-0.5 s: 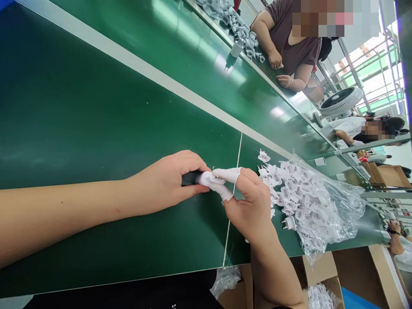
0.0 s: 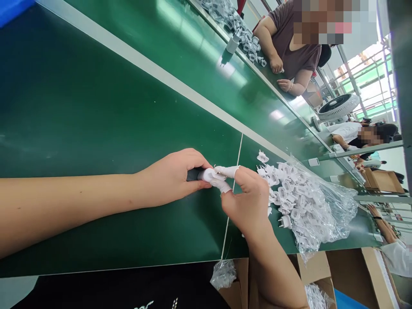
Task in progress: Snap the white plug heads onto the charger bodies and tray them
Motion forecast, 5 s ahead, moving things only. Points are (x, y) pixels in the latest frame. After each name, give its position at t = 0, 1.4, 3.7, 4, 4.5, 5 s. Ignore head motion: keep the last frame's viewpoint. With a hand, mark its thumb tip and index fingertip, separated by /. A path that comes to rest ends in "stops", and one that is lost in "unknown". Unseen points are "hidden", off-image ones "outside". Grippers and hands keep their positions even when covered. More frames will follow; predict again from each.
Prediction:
white charger body: (205, 175) (212, 183) hidden hidden hidden hidden
white plug head: (212, 175) (220, 186) hidden hidden hidden hidden
white charger body: (313, 162) (313, 162) (313, 162) (313, 162) (296, 136) (276, 166)
white plug head: hidden hidden (212, 182) (214, 185) (208, 185) (250, 183)
left hand: (213, 183)/(211, 177) (204, 187)/(222, 179) unknown
right hand: (221, 177)/(214, 175) (216, 187)/(222, 179) (198, 195)/(201, 175) (197, 193)/(205, 176) (197, 194)/(203, 188) (244, 189)/(246, 173)

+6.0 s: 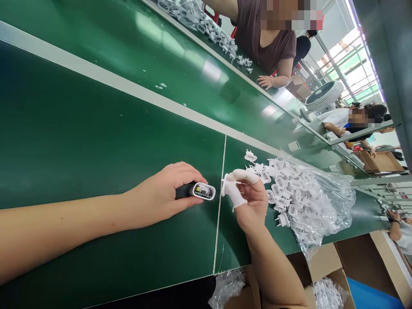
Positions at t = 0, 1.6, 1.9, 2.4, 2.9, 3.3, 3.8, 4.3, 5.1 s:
white charger body: (203, 191) (117, 168) hidden hidden hidden hidden hidden hidden hidden
white plug head: (227, 185) (153, 137) hidden hidden hidden hidden hidden hidden hidden
white charger body: (294, 146) (294, 146) (294, 146) (294, 146) (294, 146) (245, 122) (209, 108) (183, 174) (193, 184)
white plug head: hidden hidden hidden hidden hidden (243, 170) (250, 168) (229, 185) (227, 182)
left hand: (202, 197)/(206, 189) (155, 169)/(151, 143) unknown
right hand: (227, 185)/(235, 177) (205, 194)/(220, 167) (198, 203)/(205, 177) (217, 191)/(218, 171) (239, 184)/(234, 173) (235, 180)/(230, 169) (254, 169)/(251, 158) (229, 184)/(225, 172) (230, 178)/(220, 164)

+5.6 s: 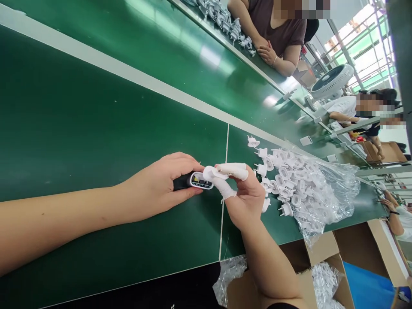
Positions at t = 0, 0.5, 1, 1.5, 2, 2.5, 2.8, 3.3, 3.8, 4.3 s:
white charger body: (201, 180) (196, 180) (194, 180) (196, 177) (200, 186) (201, 194) (205, 194) (212, 199) (214, 197) (208, 195)
white plug head: (210, 173) (199, 179) (198, 179) (202, 177) (202, 166) (205, 173) (212, 171) (220, 174) (222, 175) (217, 215)
left hand: (203, 188)/(206, 180) (202, 187)/(202, 187) (201, 188)/(203, 186) (203, 189)/(205, 182) (208, 190)/(213, 179) (206, 195)/(218, 192) (200, 202)/(210, 160) (198, 209)/(213, 188) (203, 204)/(208, 170) (176, 198)/(217, 213)
right hand: (211, 177)/(214, 170) (206, 180)/(205, 177) (205, 178)/(200, 180) (203, 180)/(202, 177) (189, 203)/(215, 168) (194, 207)/(211, 182) (200, 207)/(220, 182) (206, 219)/(229, 185) (208, 210)/(230, 192) (215, 196)/(226, 194)

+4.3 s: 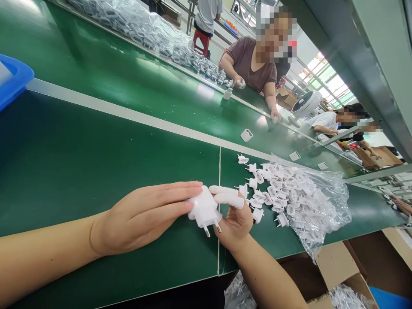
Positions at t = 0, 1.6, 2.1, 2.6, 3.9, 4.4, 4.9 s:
white charger body: (202, 204) outside hidden hidden hidden hidden hidden
white plug head: (209, 220) outside hidden hidden hidden hidden hidden
white charger body: (247, 135) (247, 135) (247, 135) (230, 128) (204, 175) (194, 184) (191, 191)
white plug head: hidden hidden hidden hidden (215, 178) (215, 185) (209, 190)
left hand: (176, 210)/(205, 212) outside (79, 54)/(71, 23) (209, 126)/(199, 121) (220, 182)/(210, 176) (206, 194)/(202, 180) (205, 198)/(207, 192)
right hand: (208, 206)/(215, 202) (193, 216)/(175, 219) (183, 227)/(185, 229) (204, 194)/(203, 193) (216, 182)/(216, 176) (218, 189)/(218, 179) (212, 194)/(211, 185)

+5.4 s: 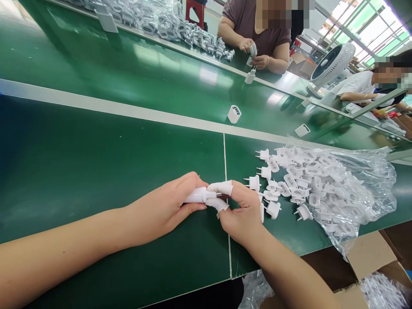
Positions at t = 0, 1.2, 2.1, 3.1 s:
white charger body: (195, 197) (192, 209) (191, 195) (198, 185)
white plug head: (209, 196) (210, 205) (208, 193) (208, 169)
left hand: (202, 203)/(206, 199) (200, 212)/(208, 170) (201, 203)/(205, 173) (208, 184)/(212, 166)
right hand: (212, 194)/(205, 192) (192, 223)/(209, 203) (195, 203)/(205, 190) (208, 196)/(217, 169)

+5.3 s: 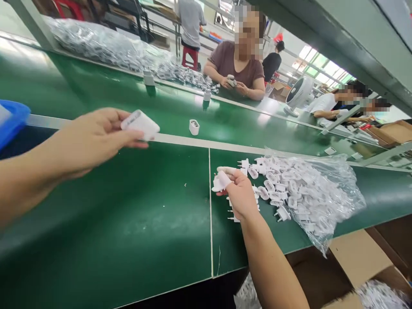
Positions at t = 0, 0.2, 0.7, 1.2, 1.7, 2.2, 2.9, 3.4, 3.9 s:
white charger body: hidden (170, 184) (174, 202) (175, 209) (176, 212) (172, 206) (170, 212) (172, 212) (107, 230)
white plug head: (220, 181) (209, 184) (184, 195) (181, 202) (182, 206) (184, 202) (171, 214) (171, 212) (114, 232)
right hand: (214, 171)/(216, 171) (204, 180)/(207, 175) (185, 198)/(189, 188) (185, 202)/(176, 201) (186, 205)/(173, 207) (177, 206)/(180, 186) (171, 216)/(169, 206) (170, 218)/(170, 205) (186, 220)/(180, 203)

